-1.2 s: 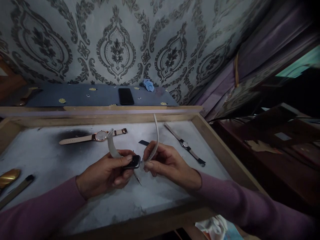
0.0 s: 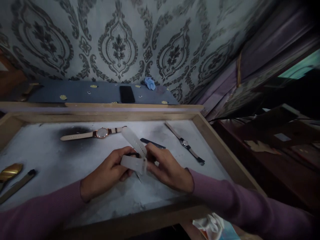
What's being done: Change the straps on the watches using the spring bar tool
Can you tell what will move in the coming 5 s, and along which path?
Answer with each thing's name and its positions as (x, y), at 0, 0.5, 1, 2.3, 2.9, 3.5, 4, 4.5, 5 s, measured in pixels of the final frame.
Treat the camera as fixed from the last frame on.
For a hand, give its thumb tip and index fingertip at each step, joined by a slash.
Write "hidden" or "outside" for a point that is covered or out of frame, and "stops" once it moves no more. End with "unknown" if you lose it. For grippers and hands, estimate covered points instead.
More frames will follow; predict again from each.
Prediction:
black smartwatch with grey straps: (138, 161) (136, 154) (135, 158) (185, 141) (185, 141) (185, 141) (185, 141) (186, 143) (186, 135)
dark utility knife blade: (153, 143) (153, 143) (153, 143) (153, 143) (153, 143) (155, 146) (147, 137) stops
left hand: (139, 161)/(140, 164) (139, 149)/(137, 156) (135, 145)/(131, 150) (109, 149)/(110, 153) (105, 146)/(107, 149) (109, 148)/(111, 147) (113, 152)/(119, 145) (117, 158)/(118, 152) (103, 139)/(109, 138)
right hand: (140, 162)/(146, 162) (143, 155)/(142, 152) (147, 173)/(147, 176) (206, 146)/(198, 146) (160, 149)/(160, 146) (163, 149)/(158, 146) (152, 141)/(148, 140) (191, 152)/(181, 145) (195, 138)/(185, 136)

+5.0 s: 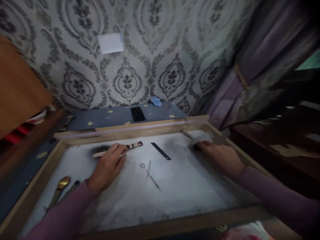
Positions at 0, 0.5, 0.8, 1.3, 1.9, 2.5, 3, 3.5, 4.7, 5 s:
round rose-gold watch with beige strap: (122, 149) (122, 149) (122, 149) (122, 149) (122, 149) (123, 151) (140, 166) (144, 171) (142, 166) (141, 166)
thin metal spring bar tool: (154, 182) (154, 182) (154, 182) (155, 171) (163, 157) (156, 155) (156, 151) hidden hidden hidden
left hand: (124, 154)/(128, 153) (122, 151)/(124, 152) (126, 159)/(130, 158) (141, 173)/(146, 174) (123, 149)/(126, 145) (125, 153)/(124, 154) (146, 159)/(144, 168) (149, 181)/(148, 174) (139, 174)/(143, 171) (142, 169)/(145, 170)
right hand: (206, 148)/(196, 147) (172, 163)/(171, 167) (150, 177)/(153, 173) (161, 173)/(159, 174) (165, 159)/(165, 160) (155, 158)/(156, 156) (154, 153)/(153, 157) (154, 171)/(155, 168) (156, 168)/(155, 167) (155, 168)/(153, 168)

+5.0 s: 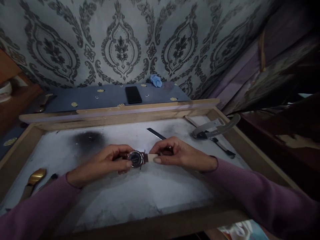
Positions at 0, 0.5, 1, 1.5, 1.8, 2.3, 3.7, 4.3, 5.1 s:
round rose-gold watch with beige strap: (135, 159) (135, 160) (135, 160) (134, 160) (132, 158) (130, 159) (123, 156) (125, 155) (126, 157)
thin metal spring bar tool: hidden hidden hidden hidden hidden hidden (151, 145) (148, 147) (146, 154)
left hand: (136, 163)/(140, 163) (138, 156)/(136, 166) (138, 155)/(137, 165) (140, 159)/(138, 164) (142, 160)/(140, 164) (146, 161)/(135, 167) (140, 159)/(133, 164) (139, 159)/(134, 163) (141, 163)/(136, 164)
right hand: (152, 162)/(150, 160) (149, 166)/(145, 169) (147, 166)/(145, 170) (147, 164)/(144, 168) (145, 164)/(143, 168) (144, 163)/(144, 168) (150, 151)/(144, 143) (148, 147)/(144, 148) (146, 153)/(147, 158)

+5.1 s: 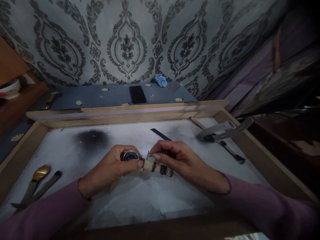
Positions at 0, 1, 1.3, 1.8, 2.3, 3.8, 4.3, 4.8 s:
thin metal spring bar tool: (150, 155) (150, 158) (148, 161) (148, 161) stops
right hand: (151, 155)/(151, 160) (153, 157)/(151, 162) (153, 161)/(152, 166) (152, 161)/(151, 166) (150, 162)/(150, 167) (150, 162)/(151, 168) (151, 162)/(153, 169) (154, 164)/(151, 171)

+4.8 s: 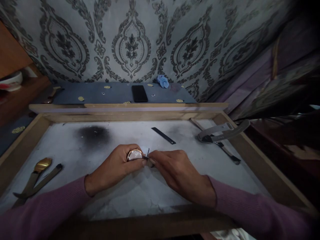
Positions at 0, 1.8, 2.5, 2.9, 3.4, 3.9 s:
round rose-gold watch with beige strap: (135, 156) (117, 123) (88, 160) (94, 151) (103, 145) (103, 146)
thin metal spring bar tool: (147, 158) (148, 159) (143, 166) hidden hidden hidden
left hand: (147, 162)/(141, 165) (125, 125)/(121, 129) (94, 166)/(98, 160) (95, 155)/(99, 155) (103, 147)/(109, 146) (102, 150)/(105, 147)
right hand: (155, 160)/(152, 167) (151, 165)/(149, 165) (143, 166)/(145, 167) (143, 187)/(147, 193) (150, 208)/(150, 217) (152, 185)/(145, 192)

